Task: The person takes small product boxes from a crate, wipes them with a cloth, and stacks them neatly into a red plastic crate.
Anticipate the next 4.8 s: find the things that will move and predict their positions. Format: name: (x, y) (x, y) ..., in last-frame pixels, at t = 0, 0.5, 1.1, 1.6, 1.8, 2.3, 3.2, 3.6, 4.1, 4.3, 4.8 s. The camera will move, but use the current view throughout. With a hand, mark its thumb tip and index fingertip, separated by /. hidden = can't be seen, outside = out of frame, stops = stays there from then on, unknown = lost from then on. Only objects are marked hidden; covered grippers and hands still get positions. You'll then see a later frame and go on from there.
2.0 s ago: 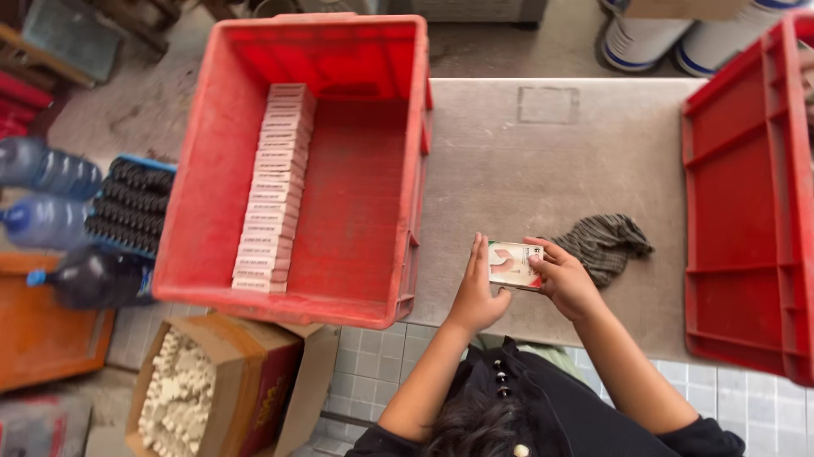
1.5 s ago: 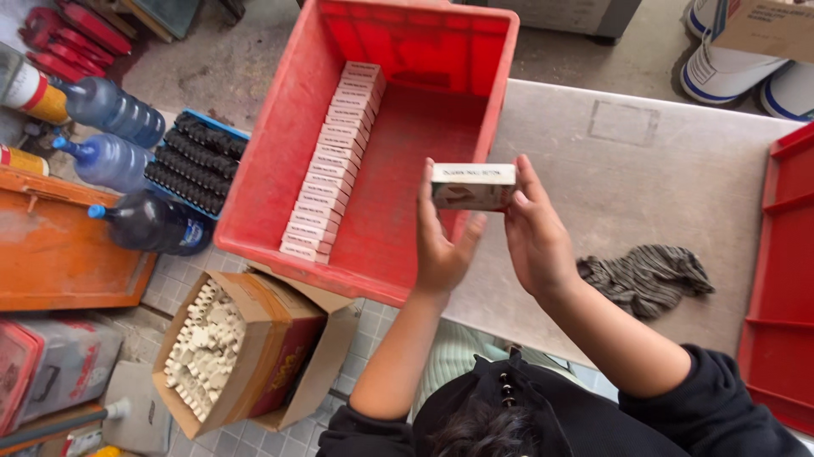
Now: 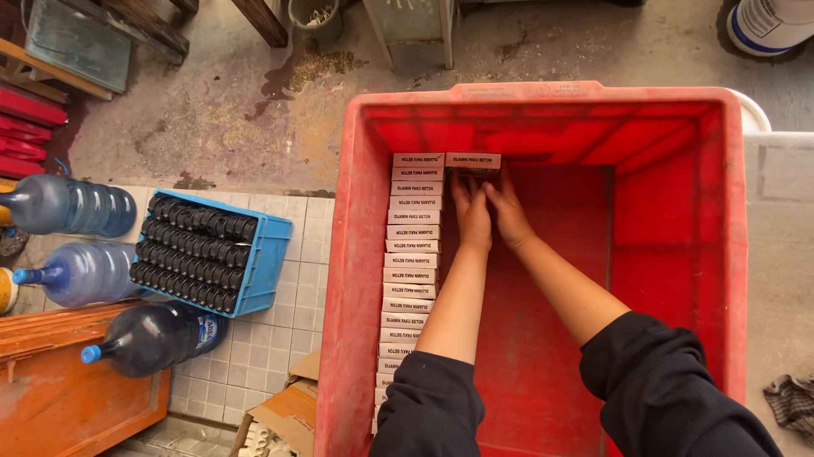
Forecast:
small white product box: hidden hidden hidden outside outside outside outside (691, 381) (678, 369) (695, 370) (708, 371)
dark checkered cloth: (794, 404) (794, 404) (794, 404) (794, 404) (794, 404) (794, 404) (794, 404) (794, 404) outside outside outside
left hand: (485, 188)/(451, 181) (485, 177)/(453, 177) (506, 185)/(480, 181) outside outside outside outside (686, 381)/(654, 367) (687, 396)/(652, 361) (708, 412)/(669, 363) (712, 429)/(690, 374)
right hand: (481, 175)/(497, 154) (498, 164)/(499, 163) (512, 190)/(511, 186) outside outside outside outside (756, 426)/(742, 381) (796, 378)/(784, 364) (761, 398)/(750, 387) (701, 413)/(691, 373)

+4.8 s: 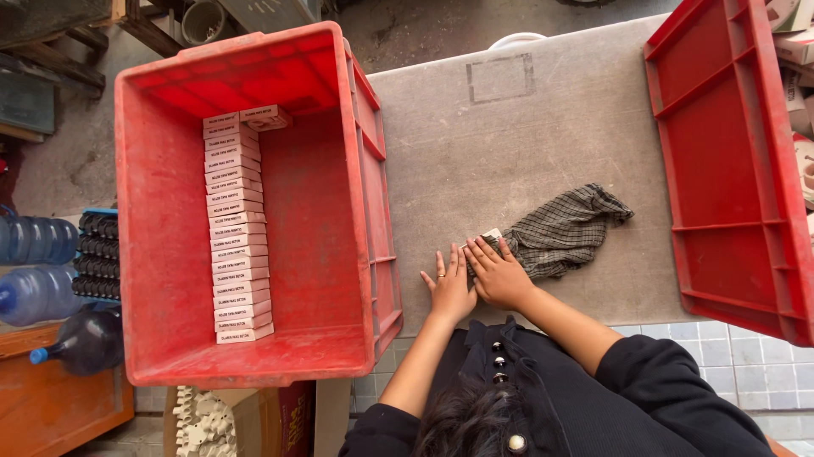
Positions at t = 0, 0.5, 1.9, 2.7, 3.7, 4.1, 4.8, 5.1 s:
left hand: (476, 287)/(461, 251) (479, 288)/(461, 249) (478, 288)/(461, 248) (478, 279)/(461, 242) (474, 276)/(462, 241) (476, 263)/(465, 244) (474, 262)/(465, 236) (482, 261)/(463, 233)
right hand: (475, 280)/(463, 250) (495, 282)/(479, 250) (503, 288)/(474, 261) (480, 258)/(480, 224) (506, 264)/(494, 236) (575, 217)/(580, 209) (482, 277)/(466, 251) (491, 261)/(481, 234)

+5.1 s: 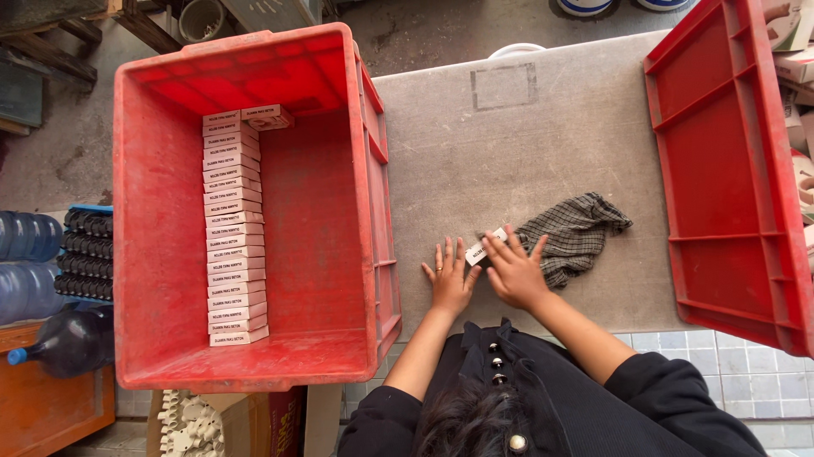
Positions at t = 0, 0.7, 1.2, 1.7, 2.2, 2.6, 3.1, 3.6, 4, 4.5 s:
small white product box: (486, 248) (486, 248) (486, 249) (474, 242) stops
dark checkered cloth: (568, 236) (571, 236) (571, 238) (567, 237) (551, 239) (552, 237) stops
left hand: (480, 267)/(462, 239) (477, 267)/(461, 244) (478, 266)/(464, 246) (469, 263)/(442, 241) (468, 269)/(447, 233) (467, 269)/(444, 230) (470, 270)/(443, 227) (467, 273)/(441, 227) (466, 272)/(439, 227) (470, 268)/(445, 231)
right hand: (489, 267)/(480, 240) (487, 267)/(480, 241) (486, 271)/(485, 242) (508, 257)/(496, 227) (485, 275)/(462, 250) (479, 275)/(458, 247) (488, 271)/(472, 243) (489, 264)/(479, 236) (488, 276)/(473, 250) (495, 266)/(490, 236)

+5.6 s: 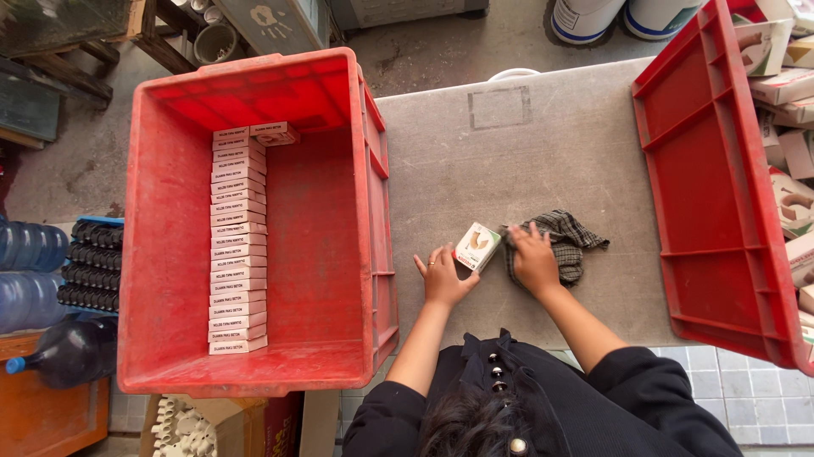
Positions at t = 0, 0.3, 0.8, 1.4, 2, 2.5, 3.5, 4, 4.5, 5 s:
small white product box: (477, 246) (477, 249) (472, 243) (475, 240) (476, 238) (475, 235) (469, 245) (476, 252) (478, 274) (479, 276)
left hand: (477, 275)/(451, 245) (466, 267)/(462, 254) (469, 268)/(453, 236) (469, 262)/(451, 240) (464, 262)/(452, 242) (462, 261)/(455, 248) (470, 271)/(437, 233) (471, 279)/(443, 237) (470, 300)/(461, 263) (470, 301)/(464, 264)
right hand: (518, 250)/(507, 227) (510, 254)/(493, 236) (493, 257)/(477, 224) (483, 265)/(454, 238) (483, 270)/(455, 240) (488, 269)/(450, 242) (471, 271)/(452, 240) (522, 277)/(506, 250) (509, 275)/(491, 254) (503, 260)/(488, 249)

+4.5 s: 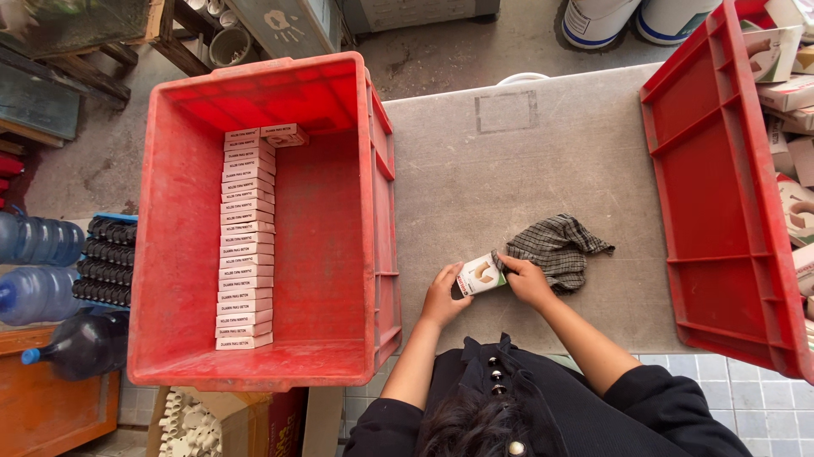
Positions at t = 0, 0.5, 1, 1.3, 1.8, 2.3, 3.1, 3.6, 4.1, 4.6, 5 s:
small white product box: (481, 274) (482, 277) (480, 276) (482, 276) (482, 269) (477, 273) (406, 200) (278, 190) (291, 154) (293, 151) (291, 146)
left hand: (472, 300)/(464, 263) (472, 301)/(467, 265) (475, 300)/(461, 261) (473, 301)/(462, 263) (475, 300)/(462, 261) (472, 303)/(449, 260) (408, 261)/(358, 220) (285, 200)/(265, 192) (311, 174)/(296, 167) (306, 169)/(296, 165) (300, 170)/(297, 173)
right hand: (512, 276)/(494, 255) (506, 261)/(492, 250) (520, 270)/(516, 264) (492, 325)/(466, 296) (470, 297)/(463, 266) (526, 264)/(516, 246) (450, 276)/(457, 227) (286, 194)/(303, 176) (289, 163)/(309, 143) (299, 163)/(315, 145) (318, 161)/(334, 157)

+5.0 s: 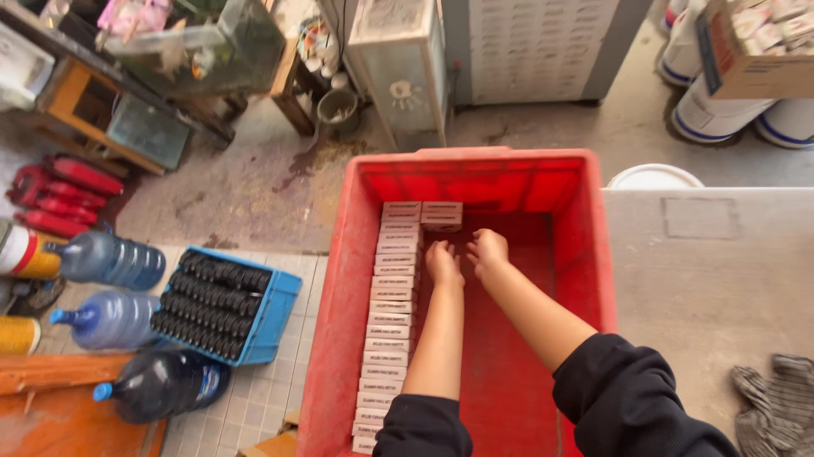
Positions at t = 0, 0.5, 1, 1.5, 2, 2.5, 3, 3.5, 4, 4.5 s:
small white product box: hidden hidden hidden outside outside (666, 401) (679, 405) (677, 396) (679, 406) (681, 407)
dark checkered cloth: (776, 406) (776, 406) (776, 406) (776, 406) (776, 406) (776, 406) (810, 414) (786, 413) (790, 411) (784, 409)
left hand: (446, 239)/(435, 240) outside outside outside outside (663, 432)/(634, 400) (669, 435)/(652, 380) (660, 434)/(650, 381) (666, 435)/(654, 386) (670, 439)/(653, 388)
right hand: (473, 234)/(483, 230) outside outside outside outside (686, 411)/(686, 394) (727, 419)/(709, 406) (659, 448)/(653, 408) (696, 451)/(679, 418) (706, 454)/(675, 420)

